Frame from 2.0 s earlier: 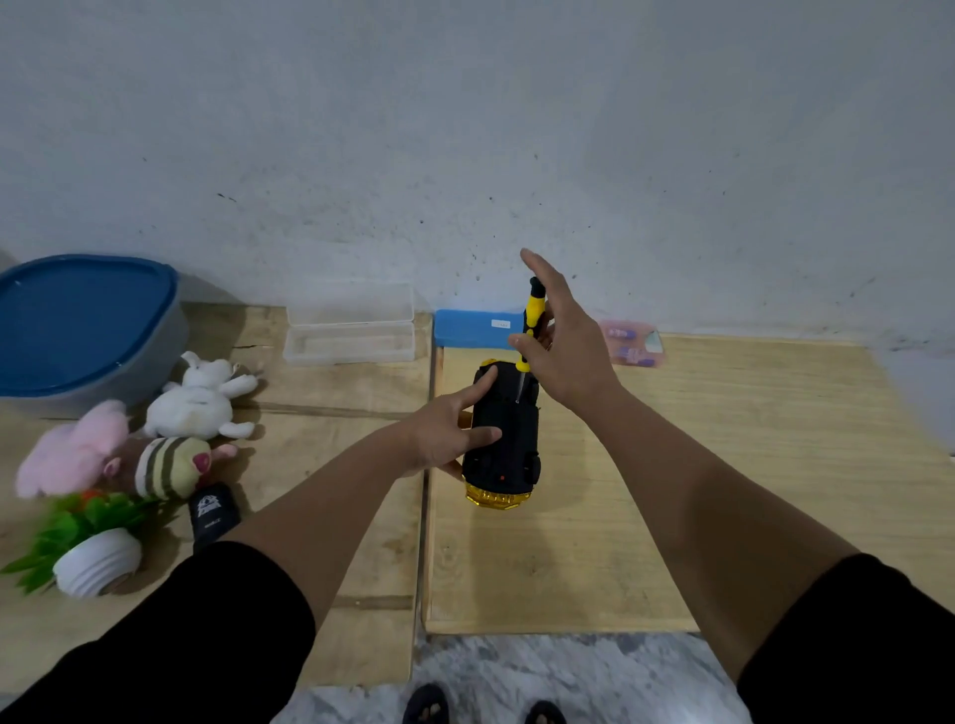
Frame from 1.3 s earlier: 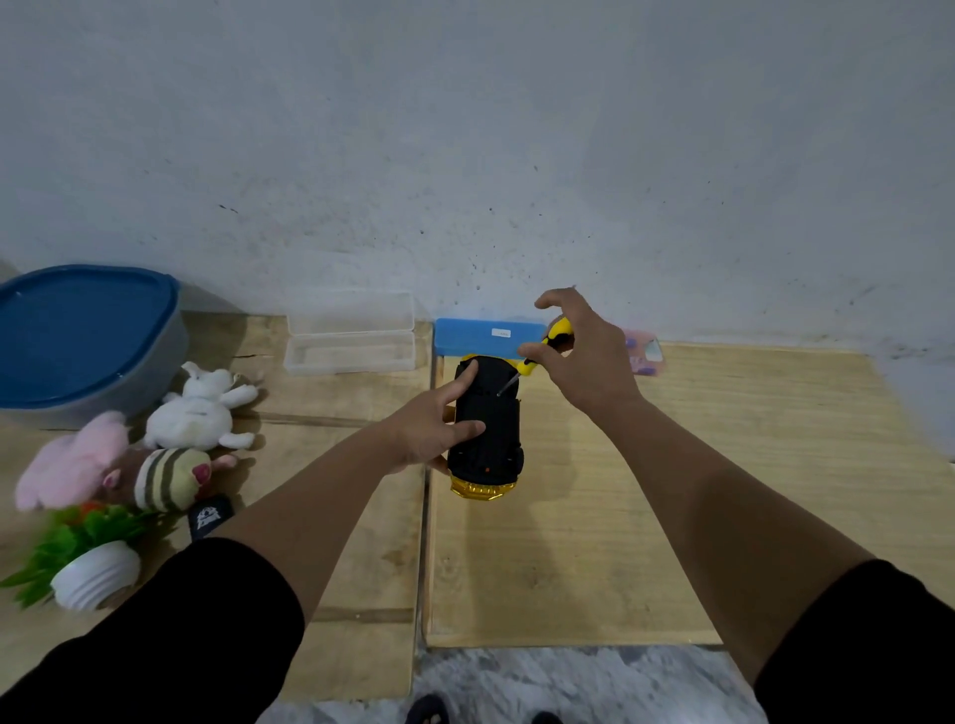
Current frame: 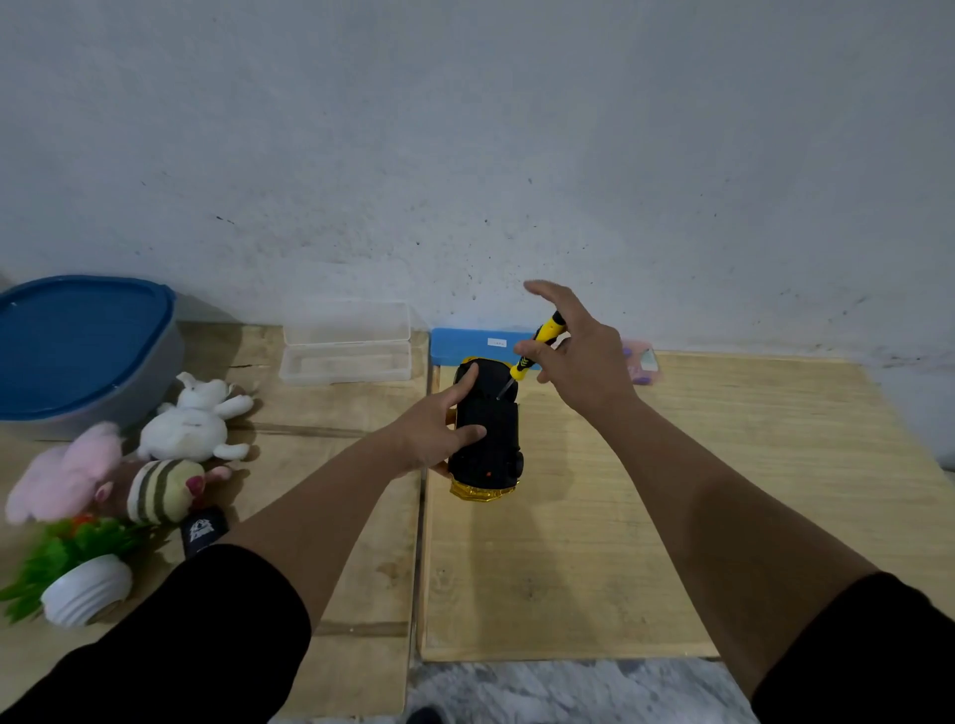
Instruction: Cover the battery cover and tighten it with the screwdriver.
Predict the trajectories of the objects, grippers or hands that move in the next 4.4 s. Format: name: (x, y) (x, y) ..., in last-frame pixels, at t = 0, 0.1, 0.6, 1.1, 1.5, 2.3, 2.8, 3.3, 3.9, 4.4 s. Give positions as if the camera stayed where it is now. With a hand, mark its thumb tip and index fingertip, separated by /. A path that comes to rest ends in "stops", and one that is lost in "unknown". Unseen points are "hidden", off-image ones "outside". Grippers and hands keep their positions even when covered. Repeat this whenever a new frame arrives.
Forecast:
yellow and black screwdriver: (536, 346) (536, 348) (531, 347) (531, 341) (541, 337) (536, 335) (545, 339) (545, 340) (535, 324) (577, 361)
left hand: (483, 430)/(474, 361) (480, 431)/(473, 362) (472, 427)/(463, 359) (476, 424)/(468, 354) (485, 431)/(478, 361) (494, 439)/(491, 367) (486, 429)/(481, 356) (482, 425)/(474, 352) (496, 428)/(493, 358) (485, 437)/(478, 364)
right hand: (517, 339)/(530, 282) (525, 337)/(530, 299) (534, 333)/(523, 309) (532, 329)/(530, 299) (525, 329)/(522, 329) (520, 345)/(512, 316) (520, 345)/(536, 338) (528, 338)/(531, 336) (515, 330)/(529, 322) (567, 363)/(610, 302)

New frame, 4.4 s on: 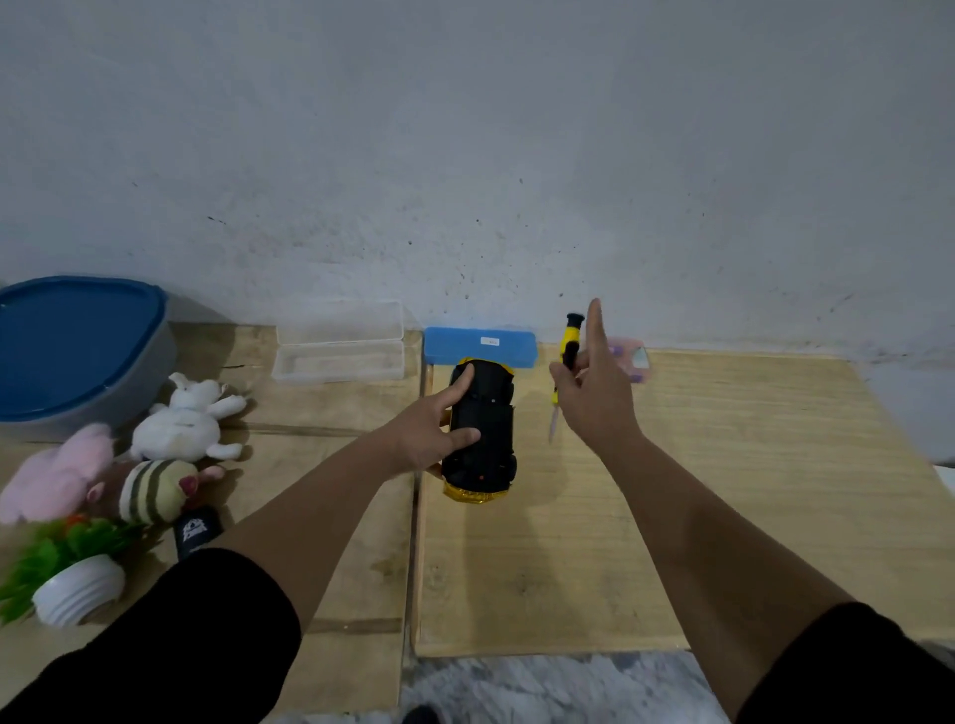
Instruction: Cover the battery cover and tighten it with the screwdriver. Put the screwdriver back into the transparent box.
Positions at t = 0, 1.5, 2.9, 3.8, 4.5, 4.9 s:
gold toy car: (480, 430) (467, 461) (452, 502) stops
yellow and black screwdriver: (567, 358) (560, 441) (330, 344) (324, 332) stops
left hand: (477, 434)/(470, 362) (498, 477)/(444, 425) (299, 380)/(274, 275) (293, 380)/(301, 296) (320, 352)/(317, 287) (320, 355)/(318, 291)
right hand: (557, 360)/(600, 299) (556, 489)/(547, 415) (322, 347)/(318, 313) (348, 320)/(357, 288) (369, 367)/(366, 344) (360, 337)/(361, 316)

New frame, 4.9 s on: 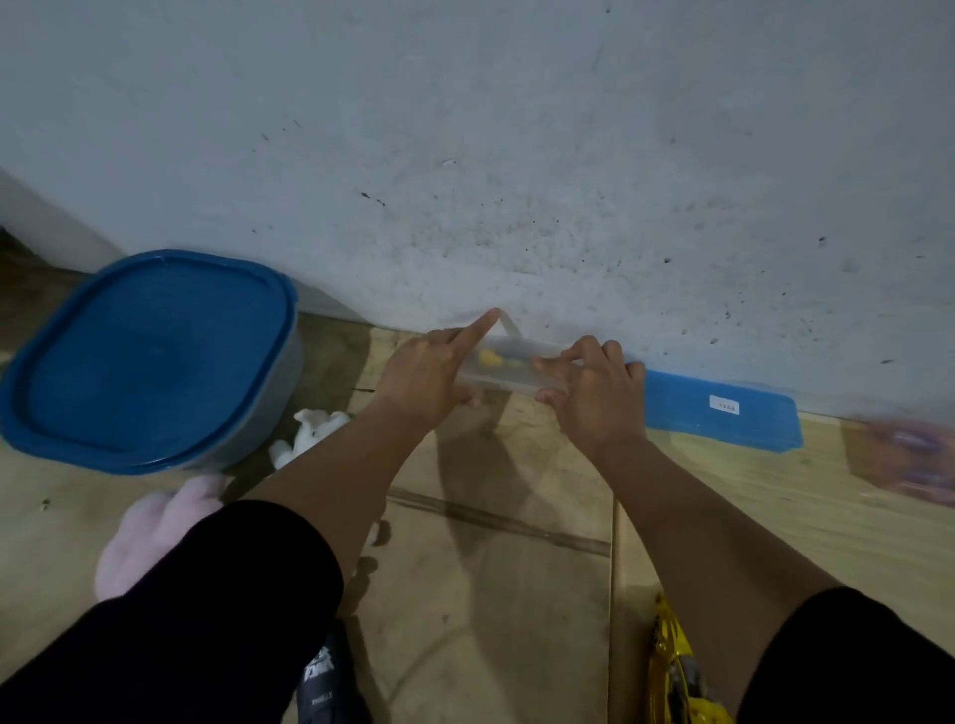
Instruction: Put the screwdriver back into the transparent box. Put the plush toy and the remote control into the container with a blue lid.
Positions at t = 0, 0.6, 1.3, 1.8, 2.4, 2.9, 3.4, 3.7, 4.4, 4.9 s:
narrow transparent box: (510, 364) (529, 364) stops
blue container lid: (152, 360) (152, 360) (129, 355) (122, 348) outside outside outside outside stops
pink flower plush: (154, 533) (154, 533) (154, 533) (154, 533) (154, 533) (154, 533) (154, 533) (154, 533) (200, 525) (209, 516)
white bunny and striped bee plush toys: (313, 439) (313, 439) (313, 439) (313, 439) (313, 439) (313, 439) (313, 439) (313, 439) (294, 521) (294, 513)
left hand: (479, 394)/(489, 303) (68, 446)/(7, 302) (94, 458)/(35, 345) (98, 464)/(33, 333) outside outside outside outside (188, 578)/(213, 488) (194, 545)/(215, 479)
right hand: (538, 378)/(540, 342) (88, 482)/(98, 381) (164, 467)/(176, 450) (116, 442)/(192, 376) (8, 439)/(89, 340) outside outside outside (216, 632)/(237, 472) (229, 602)/(235, 500)

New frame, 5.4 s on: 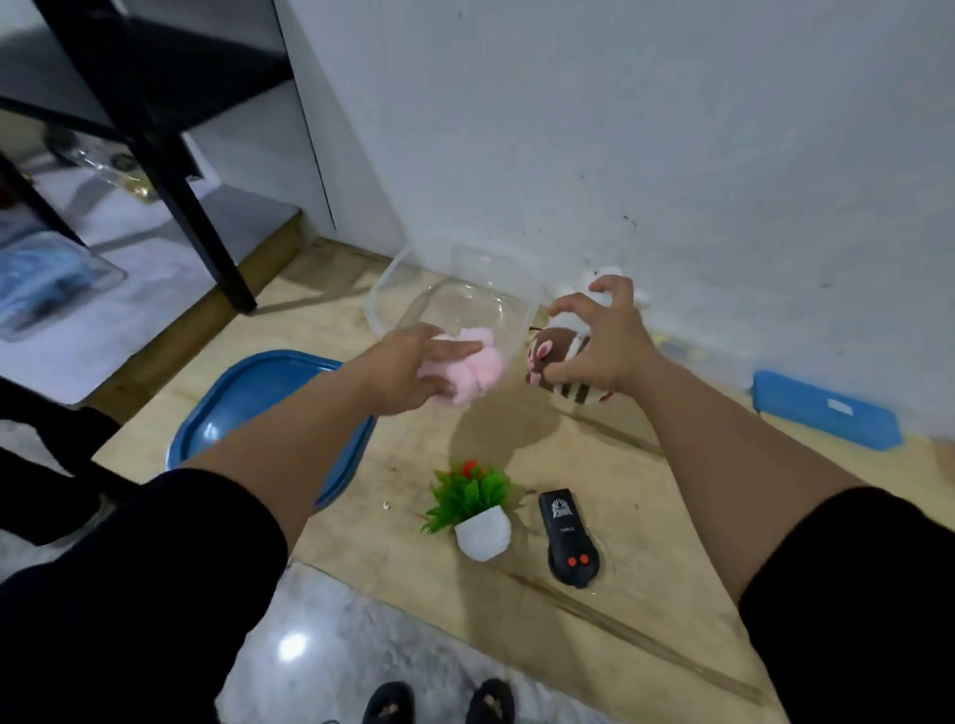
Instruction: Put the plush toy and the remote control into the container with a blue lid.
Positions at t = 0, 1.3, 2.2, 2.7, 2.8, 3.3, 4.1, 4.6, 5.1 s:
blue container lid: (261, 411) (261, 411) (261, 411) (261, 411) (261, 411) (261, 411) (261, 411) (276, 431) (272, 416)
pink flower plush: (464, 366) (456, 292) (437, 284) stops
white bunny and striped bee plush toys: (575, 346) (472, 317) stops
small plant in white pot: (473, 512) (473, 512) (492, 520) (422, 317) (417, 293) (427, 294) (401, 305) stops
black remote control: (569, 537) (569, 537) (559, 520) (504, 329) (483, 305) (454, 299) stops
left hand: (452, 386)/(473, 336) (448, 289)/(454, 254) (503, 567)/(522, 475) (435, 354)/(448, 279) (429, 329)/(442, 258) (436, 324)/(448, 242) (359, 343)/(344, 239) (265, 470)/(235, 382) (248, 470)/(233, 376)
right hand: (535, 380)/(547, 317) (475, 328)/(488, 266) (535, 547)/(551, 489) (479, 360)/(508, 295) (459, 331)/(492, 271) (420, 313)/(473, 264) (357, 326)/(408, 266) (302, 458)/(352, 412) (289, 455)/(349, 400)

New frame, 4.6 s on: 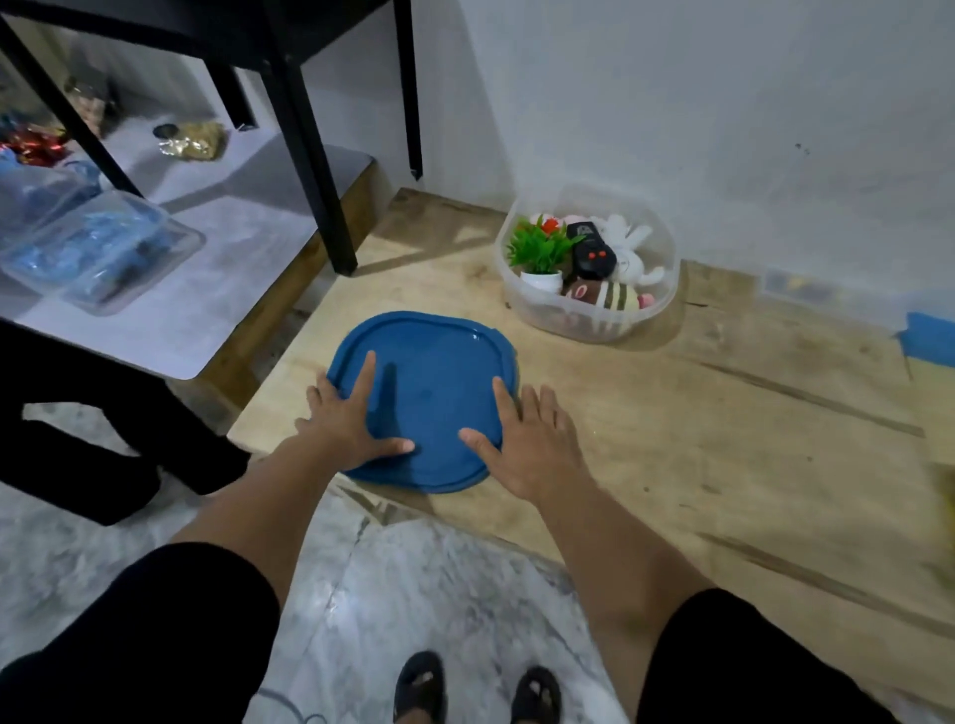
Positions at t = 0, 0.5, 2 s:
blue container lid: (424, 399) (424, 382) (594, 245)
left hand: (416, 441)/(367, 348) (408, 441)/(366, 341) (563, 291)/(540, 225)
right hand: (467, 425)/(501, 374) (459, 423)/(508, 361) (611, 282)/(643, 234)

